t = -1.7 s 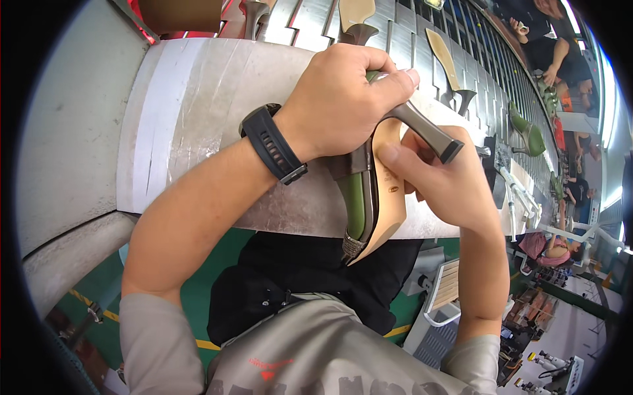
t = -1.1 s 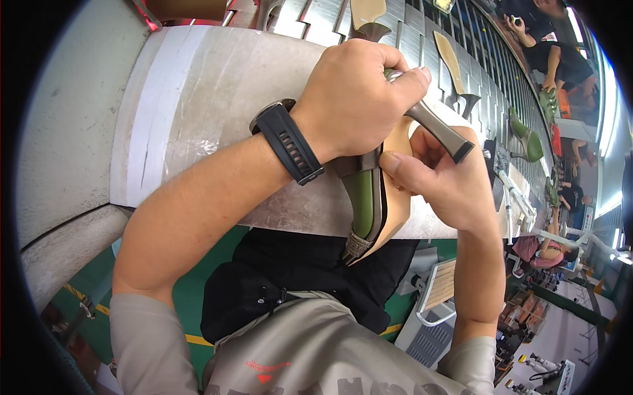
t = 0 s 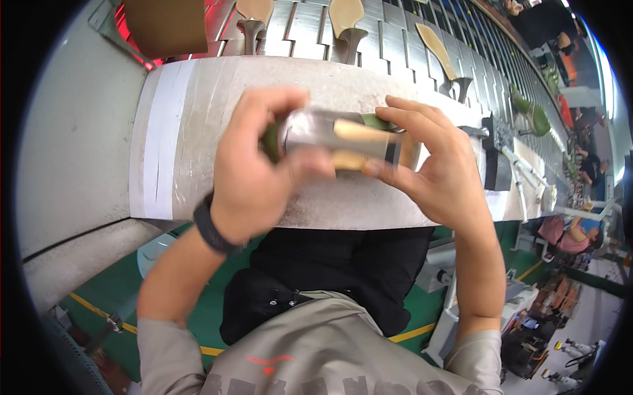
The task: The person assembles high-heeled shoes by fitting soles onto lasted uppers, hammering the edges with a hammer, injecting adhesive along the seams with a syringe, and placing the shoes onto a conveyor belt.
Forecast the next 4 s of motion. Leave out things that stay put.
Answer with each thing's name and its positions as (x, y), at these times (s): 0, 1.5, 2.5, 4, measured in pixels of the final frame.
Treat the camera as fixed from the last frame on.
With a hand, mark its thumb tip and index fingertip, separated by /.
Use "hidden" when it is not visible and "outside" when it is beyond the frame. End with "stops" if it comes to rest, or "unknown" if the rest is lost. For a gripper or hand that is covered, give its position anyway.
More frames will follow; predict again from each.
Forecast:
green high-heeled shoe with rhinestone strap: (336, 141) (357, 272) (359, 276) (375, 258)
left hand: (334, 153)/(313, 102) (349, 322)/(337, 247) (351, 332)/(342, 263) (372, 298)/(360, 231)
right hand: (372, 165)/(384, 111) (361, 319)/(337, 283) (348, 326)/(338, 287) (365, 303)/(354, 259)

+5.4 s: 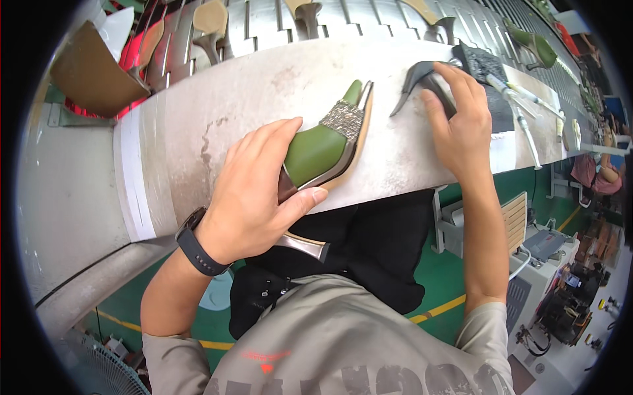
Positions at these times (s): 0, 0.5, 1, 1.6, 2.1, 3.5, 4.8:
green high-heeled shoe with rhinestone strap: (312, 163) (321, 159) (325, 154) (322, 161) (300, 171) (318, 165) (256, 200)
dark cobbler's hammer: (427, 81) (454, 161) (439, 106) (412, 214) (369, 253) (460, 189) (543, 280)
left hand: (309, 188)/(302, 116) (340, 179)/(343, 80) (338, 196)/(342, 87) (330, 191)/(337, 86) (323, 172)/(316, 120) (343, 173)/(328, 109) (382, 242)/(397, 161)
right hand: (414, 102)/(427, 60) (419, 148)/(423, 115) (394, 94)/(389, 80) (362, 204)/(365, 167) (339, 227)/(348, 196) (408, 175)/(412, 139) (463, 384)/(467, 231)

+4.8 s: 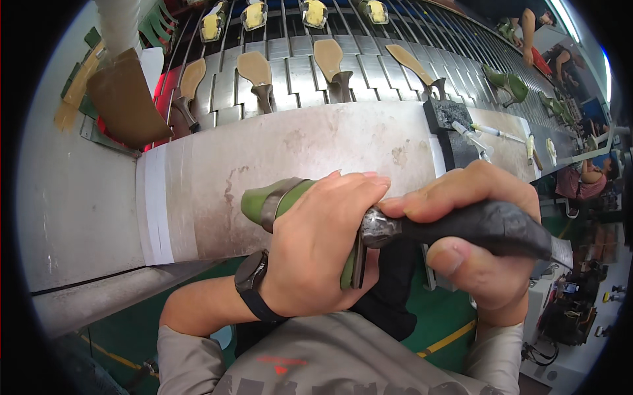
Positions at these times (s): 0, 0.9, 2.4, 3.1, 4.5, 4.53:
green high-heeled shoe with rhinestone strap: (297, 212) (270, 197) (271, 196) (278, 195) (267, 189) (264, 188)
dark cobbler's hammer: (475, 227) (357, 204) (351, 180) (333, 166) (305, 123) (303, 123)
left hand: (377, 244)/(381, 182) (324, 243)/(297, 214) (326, 243)/(301, 214) (319, 241)/(314, 222) (292, 237)/(257, 140) (295, 234)/(256, 139)
right hand: (428, 252)/(420, 208) (347, 217)/(338, 195) (339, 188)/(338, 173) (358, 186)/(351, 176) (302, 87)/(298, 113) (299, 85)/(296, 111)

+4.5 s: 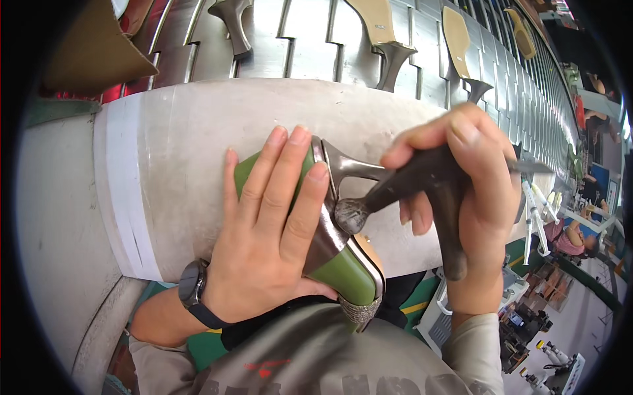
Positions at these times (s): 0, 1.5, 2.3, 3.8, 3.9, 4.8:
green high-heeled shoe with rhinestone strap: (318, 232) (314, 234) (333, 237) (354, 250) (352, 251) (347, 253)
dark cobbler's hammer: (437, 176) (462, 279) (456, 290) (459, 203) stops
large glue syringe with green tip: (541, 197) (541, 197) (541, 197) (427, 324) (426, 322) (431, 333)
left hand: (340, 284)/(330, 152) (331, 284)/(367, 237) (343, 282)/(388, 239) (362, 178)/(361, 165) (361, 179)/(361, 165) (355, 179)/(354, 165)
right hand: (466, 107)/(428, 138) (497, 289)/(460, 261) (444, 299)/(442, 285) outside/(420, 306) outside/(420, 298) (505, 389)/(435, 304)

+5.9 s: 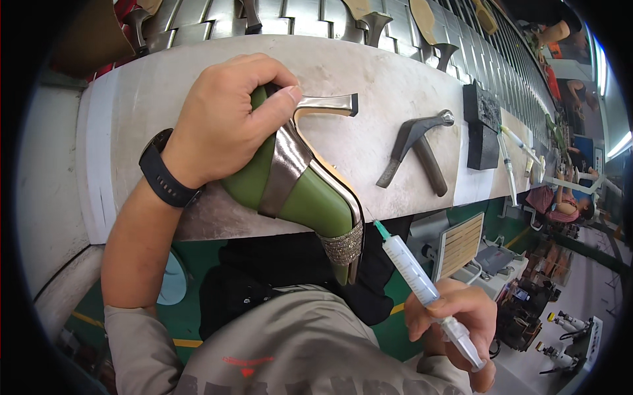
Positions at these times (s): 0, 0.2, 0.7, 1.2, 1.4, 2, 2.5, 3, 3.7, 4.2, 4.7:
green high-heeled shoe with rhinestone strap: (292, 173) (295, 175) (295, 174) (299, 173) (308, 171) (310, 178) (311, 172) (310, 173) (308, 174) (304, 171) (116, 159)
large glue syringe with green tip: (420, 284) (413, 278) (404, 292) (409, 298) (420, 299) (509, 151) (508, 145) stops
left hand: (287, 92)/(286, 86) (290, 92)/(288, 87) (293, 91)/(291, 86) (299, 91)/(294, 86) (307, 88)/(303, 84) (301, 92)/(299, 90) (305, 91)/(304, 86) (311, 94)/(307, 91) (303, 89)/(302, 86) (280, 68)/(280, 61) (121, 146)/(122, 119)
right hand: (492, 383)/(434, 302) (487, 379)/(425, 290) outside/(408, 313) outside/(408, 317) outside/(417, 315) (533, 159)/(504, 138) (340, 253)/(378, 192) (350, 252)/(382, 200) (337, 246)/(340, 145) (330, 236)/(328, 141) (369, 136)/(396, 101)

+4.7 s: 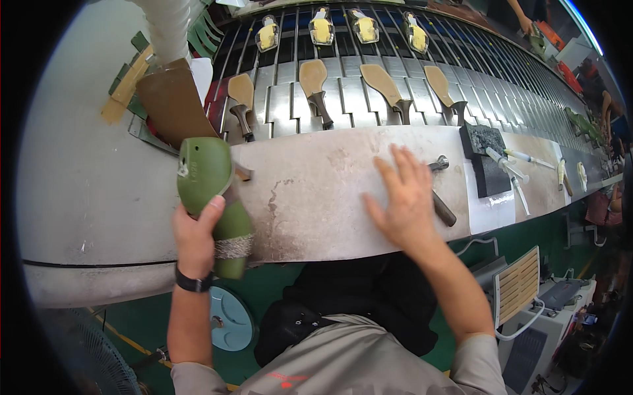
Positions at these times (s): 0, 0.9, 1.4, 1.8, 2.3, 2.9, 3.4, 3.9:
green high-heeled shoe with rhinestone strap: (213, 202) (170, 189) stops
tan sole with high heel: (442, 91) (460, 75) (410, 21) (451, 58) (357, 172) (340, 163) (343, 163) (343, 157)
green lasted upper with yellow underside: (416, 36) (416, 36) (413, 33) (409, 31) (253, 139) (279, 166) (277, 162) (268, 170)
left hand: (217, 196)/(215, 183) (287, 250)/(278, 228) (293, 252)/(286, 232) (297, 224)/(282, 184) (252, 136)/(253, 111) (259, 126)/(275, 121) (261, 129)/(273, 124) (238, 127)/(272, 126)
right hand: (371, 189)/(385, 160) (461, 78)/(466, 79) (407, 37)/(423, 26) (425, 37)/(442, 36) (346, 165)/(346, 163) (363, 172)/(361, 196) (366, 185)/(375, 205) (357, 192)/(366, 208)

